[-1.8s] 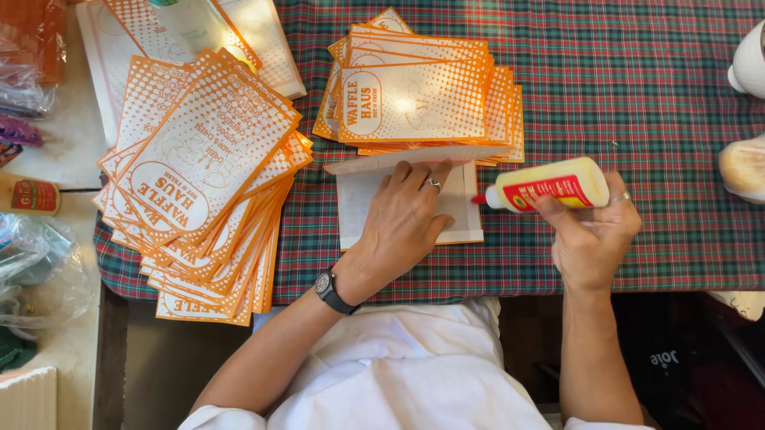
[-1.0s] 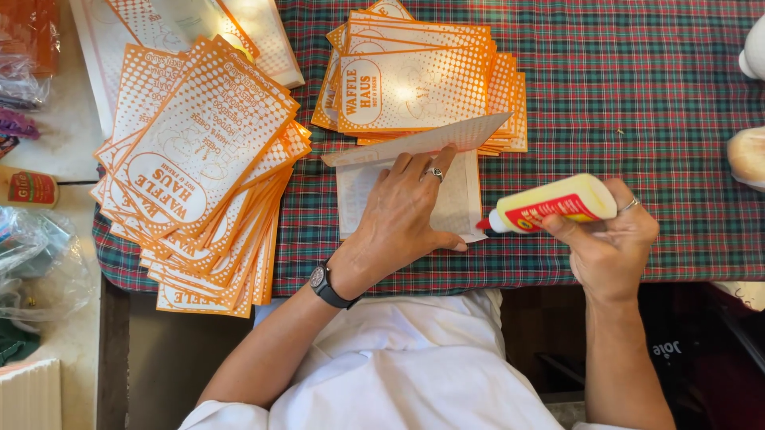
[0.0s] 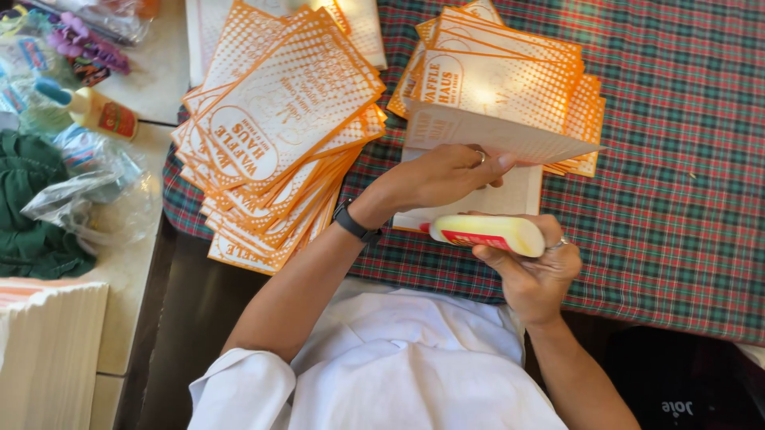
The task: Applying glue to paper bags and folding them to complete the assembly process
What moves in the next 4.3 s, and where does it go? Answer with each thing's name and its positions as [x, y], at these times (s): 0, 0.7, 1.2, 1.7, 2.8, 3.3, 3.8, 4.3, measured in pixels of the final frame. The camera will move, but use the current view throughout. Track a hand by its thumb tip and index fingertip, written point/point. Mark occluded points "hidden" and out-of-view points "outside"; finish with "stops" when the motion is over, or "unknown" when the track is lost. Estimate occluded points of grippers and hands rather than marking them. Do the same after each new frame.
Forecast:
white glue bottle with red nozzle: [488, 233] [633, 231] stops
orange and white Waffle Haus paper bag: [471, 184] [472, 190] [474, 191] [471, 188] [473, 193] [446, 201] [451, 202] [497, 118]
orange and white Waffle Haus paper bag: [287, 99] [287, 99] [287, 99] [287, 99] [287, 99] [287, 99] [287, 99] [444, 252]
left hand: [513, 156]/[501, 189] [463, 270]/[446, 282] [414, 225]/[431, 221] [408, 219]/[428, 208] [424, 250]/[427, 215] [504, 213]/[505, 198] [380, 181]/[388, 139] [426, 273]/[473, 234]
right hand: [478, 246]/[508, 232] [633, 213]/[656, 199] [524, 248]/[517, 234] [518, 244]/[511, 228] [510, 249]/[526, 169] [501, 260]/[514, 183] [521, 219]/[517, 187] [541, 155]/[524, 135]

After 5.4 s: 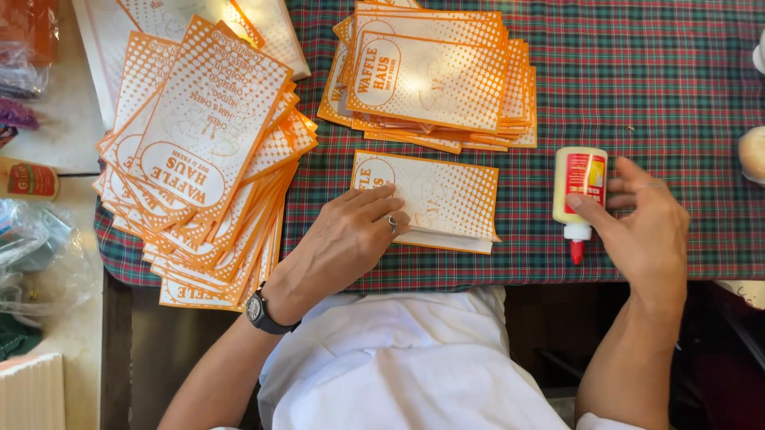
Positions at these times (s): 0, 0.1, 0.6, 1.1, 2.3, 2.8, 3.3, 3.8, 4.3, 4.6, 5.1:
white glue bottle with red nozzle: [580, 193] [581, 197] [577, 188] [565, 154] [562, 225] [443, 227] [570, 174] [569, 179] stops
orange and white Waffle Haus paper bag: [424, 201] [426, 203] [428, 194] [424, 185] [421, 186] [419, 177] [416, 184] [424, 193] stops
left hand: [396, 224]/[399, 224] [403, 205]/[401, 209] [437, 221]/[463, 205] [472, 231]/[455, 181] [458, 233]/[456, 169] [453, 154]/[448, 182] [460, 172]/[449, 204] [446, 288]/[441, 283] [378, 236]/[392, 226] [372, 228]/[389, 218] [380, 228]/[387, 227]
right hand: [572, 199]/[622, 160] [570, 200]/[593, 165] [564, 199]/[599, 186] [552, 156]/[585, 151] [553, 235]/[585, 221] [427, 244]/[455, 220] [570, 182]/[591, 153] [583, 159]/[594, 155] [483, 242]/[476, 234] [479, 239]/[474, 230] [476, 236]/[474, 231]

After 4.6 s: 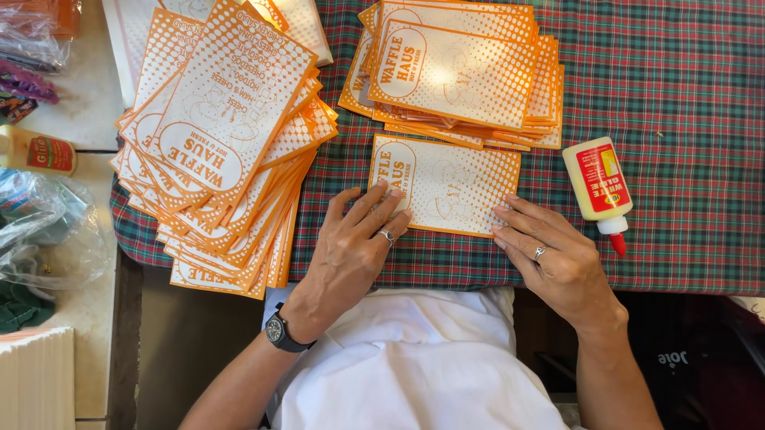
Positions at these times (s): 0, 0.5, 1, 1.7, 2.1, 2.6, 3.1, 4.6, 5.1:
orange and white Waffle Haus paper bag: [443, 186] [443, 187] [444, 186] [431, 198] [433, 196] [432, 199] [430, 195] [454, 47] [454, 47]
orange and white Waffle Haus paper bag: [229, 100] [229, 100] [229, 100] [229, 100] [229, 100] [229, 100] [229, 100] [452, 194] [453, 194]
left hand: [388, 223]/[407, 214] [397, 223]/[405, 223] [400, 221]/[399, 222] [479, 215]/[475, 204] [365, 180]/[356, 148] [452, 219]/[459, 171] [440, 262]/[357, 152] [443, 235]/[431, 220] [459, 232]/[480, 218]
right hand: [497, 240]/[494, 231] [494, 238]/[493, 232] [497, 234]/[502, 169] [488, 254]/[489, 174] [489, 254]/[493, 174] [481, 249]/[488, 172] [487, 247]/[488, 168] [567, 223]/[559, 206] [539, 211]/[500, 191]

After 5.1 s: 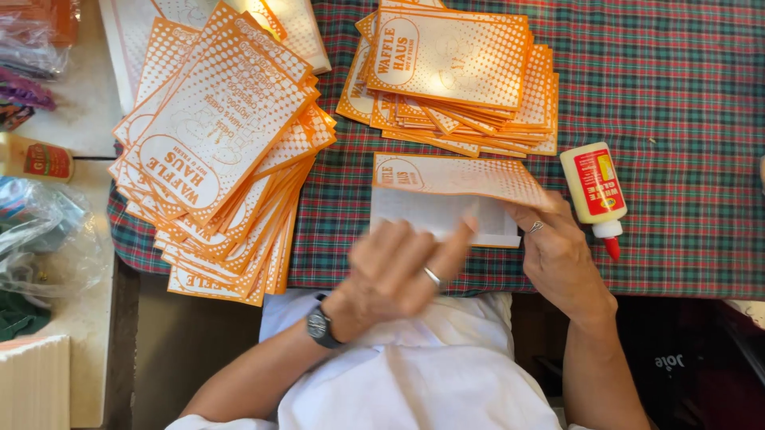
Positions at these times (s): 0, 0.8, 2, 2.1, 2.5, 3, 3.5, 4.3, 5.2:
white glue bottle with red nozzle: [594, 191] [594, 191] [594, 191] [594, 191] [638, 202] [597, 189] [595, 215] [597, 242] [445, 231]
orange and white Waffle Haus paper bag: [448, 201] [445, 198] [443, 200] [444, 198] [444, 196] [444, 197] [443, 199] [442, 195] [453, 181]
left hand: [453, 240]/[474, 225] [500, 209]/[501, 190] [504, 263]/[508, 187] [503, 264]/[506, 188] [498, 266]/[494, 170] [496, 267]/[491, 164] [488, 278]/[490, 165] [488, 249]/[486, 171] [481, 153]/[477, 189]
right hand: [533, 217]/[494, 198] [516, 253]/[513, 247] [602, 209]/[626, 193] [605, 204]/[658, 160] [617, 222]/[637, 194] [582, 197]/[617, 186] [587, 225]/[616, 212] [586, 253]/[619, 238] [439, 248]/[466, 226]

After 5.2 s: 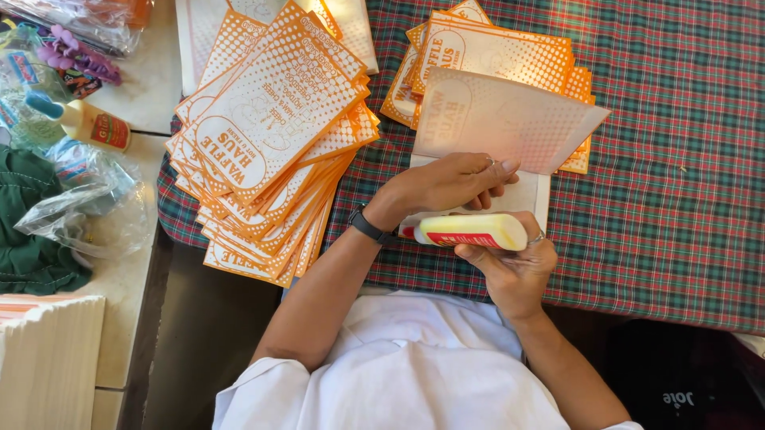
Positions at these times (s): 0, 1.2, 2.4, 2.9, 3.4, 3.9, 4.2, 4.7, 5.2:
white glue bottle with red nozzle: [469, 232] [633, 217] stops
orange and white Waffle Haus paper bag: [480, 185] [480, 200] [475, 196] [476, 196] [475, 197] [467, 196] [470, 200] [464, 199] [486, 65]
orange and white Waffle Haus paper bag: [269, 102] [269, 102] [269, 102] [269, 102] [269, 102] [269, 102] [269, 102] [269, 102] [460, 243]
left hand: [515, 158]/[503, 195] [433, 232]/[442, 230] [426, 227]/[433, 225] [429, 239]/[432, 225] [416, 246]/[428, 221] [523, 249]/[510, 229] [509, 213]/[505, 205] [404, 166]/[408, 141] [464, 262]/[504, 238]
right hand: [462, 247]/[490, 228] [531, 250]/[522, 251] [522, 246]/[515, 243] [520, 244]/[518, 236] [519, 249]/[528, 202] [526, 254]/[537, 178] [522, 254]/[536, 180] [519, 253]/[532, 179] [521, 129]/[524, 85]

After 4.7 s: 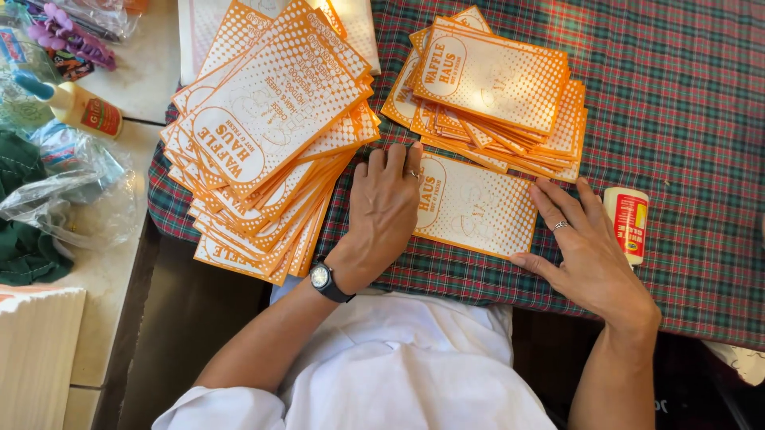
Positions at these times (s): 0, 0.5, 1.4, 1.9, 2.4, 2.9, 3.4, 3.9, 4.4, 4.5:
white glue bottle with red nozzle: [626, 229] [626, 229] [626, 229] [626, 229] [626, 229] [626, 229] [626, 229] [626, 229] [649, 220] [635, 219]
orange and white Waffle Haus paper bag: [467, 205] [495, 76] stops
orange and white Waffle Haus paper bag: [273, 96] [466, 248] [477, 205] [483, 206] [481, 205] [475, 208] [475, 210] [472, 209] [470, 199] [468, 200]
left hand: [409, 171]/[414, 145] [467, 268]/[508, 245] [457, 252]/[472, 212] [471, 184]/[485, 175] [500, 224]/[507, 216] [534, 227]/[513, 217] [517, 263]/[504, 218] [512, 265]/[499, 220] [515, 256]/[501, 196] [513, 257]/[501, 193]
right hand: [517, 261]/[533, 189] [525, 140]/[530, 97] [557, 246]/[547, 221] [553, 243]/[526, 238] [557, 237]/[551, 211] [535, 257]/[535, 255] [538, 252]/[545, 235] [541, 269]/[569, 234] [642, 228]/[669, 201] [624, 228]/[667, 208]

